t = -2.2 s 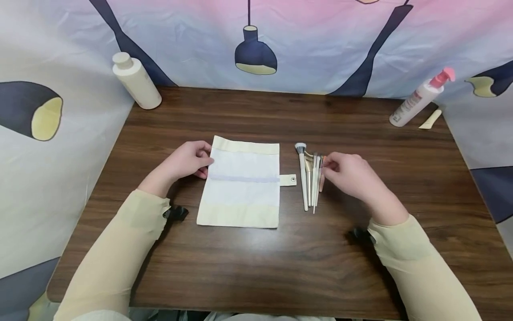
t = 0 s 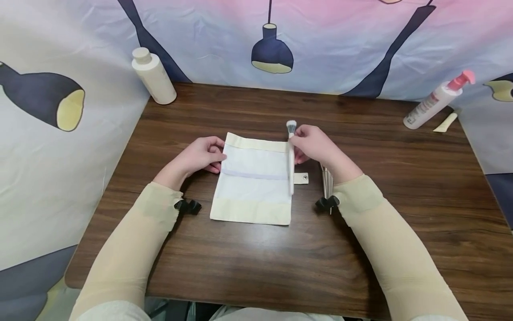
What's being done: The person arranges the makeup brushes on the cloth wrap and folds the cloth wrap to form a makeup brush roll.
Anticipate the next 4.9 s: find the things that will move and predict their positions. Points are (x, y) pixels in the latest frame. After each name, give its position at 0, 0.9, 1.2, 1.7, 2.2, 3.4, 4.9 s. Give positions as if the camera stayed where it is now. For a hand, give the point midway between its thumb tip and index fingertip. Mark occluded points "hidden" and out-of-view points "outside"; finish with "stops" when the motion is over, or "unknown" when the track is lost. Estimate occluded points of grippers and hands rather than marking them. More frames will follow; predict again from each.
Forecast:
white makeup brush with fluffy gray head: (291, 158) (246, 137) (239, 149) (233, 162) (232, 170) stops
gold makeup brush with wide head: (321, 174) (321, 174) (321, 174) (321, 174) (321, 174) (321, 174) (293, 154)
right hand: (285, 141) (243, 124) (234, 136) (228, 145) (228, 156) (318, 168) (289, 147)

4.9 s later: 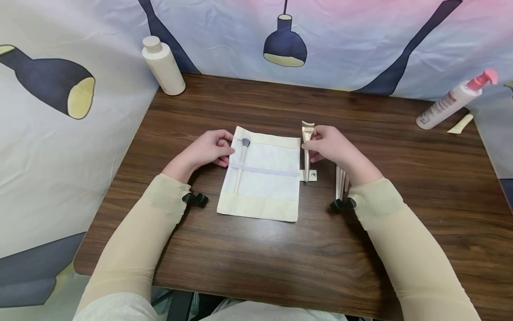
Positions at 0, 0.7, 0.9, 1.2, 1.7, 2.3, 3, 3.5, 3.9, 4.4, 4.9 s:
gold makeup brush with wide head: (307, 151) (273, 140) (268, 139) (263, 142) (257, 159) (255, 167) stops
short pink makeup brush with orange bristles: (347, 183) (347, 183) (347, 183) (347, 183) (347, 183) (347, 183) (347, 183) (347, 183) (353, 175) (357, 172) (326, 155)
right hand: (299, 144) (267, 130) (262, 129) (257, 132) (254, 142) (251, 151) (300, 145) (335, 157) (343, 167) (345, 166) (316, 147)

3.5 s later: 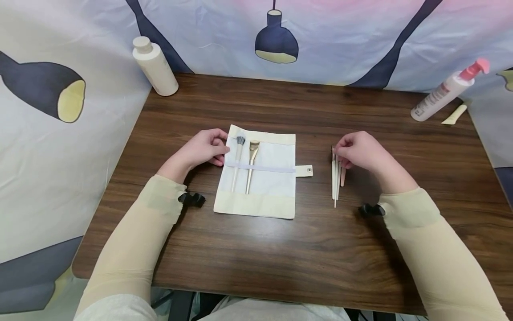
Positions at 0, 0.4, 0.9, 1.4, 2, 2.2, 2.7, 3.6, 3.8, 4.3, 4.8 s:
short pink makeup brush with orange bristles: (343, 174) (343, 170) (348, 166) (317, 151) (275, 146) (269, 147) (264, 159) (263, 165) stops
right hand: (329, 153) (338, 162) (340, 161) (310, 144) (270, 137) (264, 139) (260, 151) (306, 145) (326, 151) (325, 161) (325, 156)

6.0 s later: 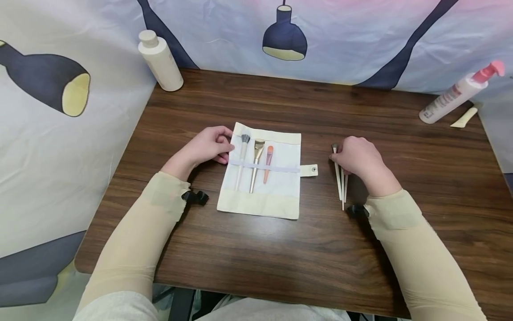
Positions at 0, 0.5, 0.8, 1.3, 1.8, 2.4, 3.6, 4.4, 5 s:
slim cream makeup brush with dark tip: (337, 172) (336, 171) (329, 164) (298, 143) (285, 139) (279, 156) (278, 169) stops
slim cream makeup brush with dark tip: (346, 182) (346, 182) (346, 182) (346, 182) (346, 182) (346, 182) (346, 182) (472, 318) (460, 312)
right hand: (333, 161) (328, 156) (324, 146) (295, 128) (283, 123) (276, 137) (427, 248) (448, 256) (443, 252)

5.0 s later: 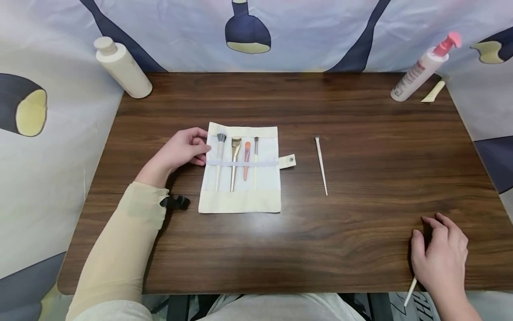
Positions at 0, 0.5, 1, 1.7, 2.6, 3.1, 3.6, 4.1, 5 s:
slim cream makeup brush with dark tip: (415, 280) (412, 271) (416, 265) hidden (323, 157) (273, 131) (265, 144) (264, 155) (263, 165)
right hand: (419, 226) (414, 218) (419, 255) unknown

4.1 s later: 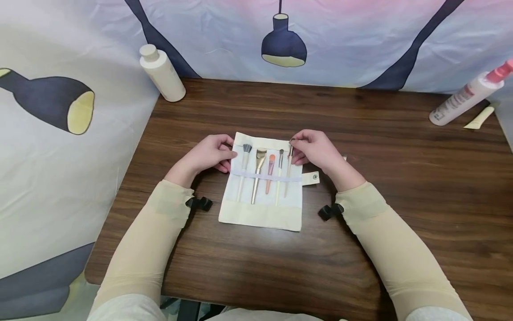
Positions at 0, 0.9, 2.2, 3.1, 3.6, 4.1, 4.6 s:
thin white makeup brush with pale tip: (347, 186) (347, 186) (344, 181) (305, 149) (303, 154) (298, 167) (296, 177)
right hand: (285, 143) (321, 142) (334, 162) (304, 128) (301, 132) (295, 143) (293, 154)

